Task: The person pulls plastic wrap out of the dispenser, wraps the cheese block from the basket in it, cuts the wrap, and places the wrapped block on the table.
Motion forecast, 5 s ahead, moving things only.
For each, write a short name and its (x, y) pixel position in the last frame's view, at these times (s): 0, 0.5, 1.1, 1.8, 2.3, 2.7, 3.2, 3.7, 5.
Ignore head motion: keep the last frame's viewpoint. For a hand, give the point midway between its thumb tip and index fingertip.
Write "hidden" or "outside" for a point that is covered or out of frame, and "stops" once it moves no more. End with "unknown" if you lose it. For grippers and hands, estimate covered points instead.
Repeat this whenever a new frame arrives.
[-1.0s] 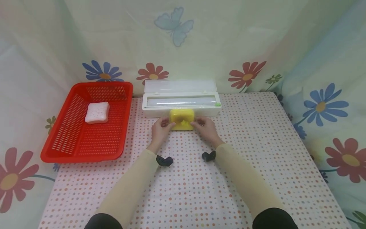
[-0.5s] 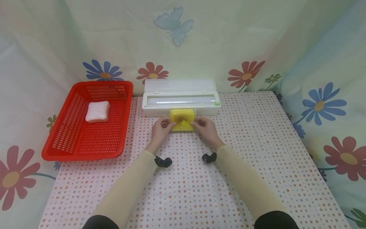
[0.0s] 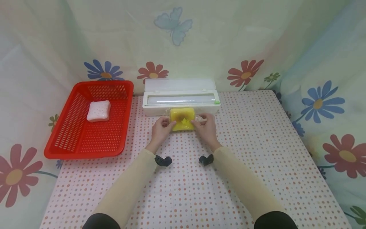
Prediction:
yellow cheese block in plastic wrap: (182, 119) (182, 118) (183, 120) (182, 129) (182, 128) (181, 128) (182, 128) (181, 127) (184, 128)
left hand: (180, 121) (179, 118) (181, 119) (180, 126) (177, 122) (177, 122) (174, 130) (181, 132) (186, 130)
right hand: (204, 118) (204, 117) (202, 118) (202, 126) (204, 120) (202, 119) (204, 118) (201, 122) (198, 127)

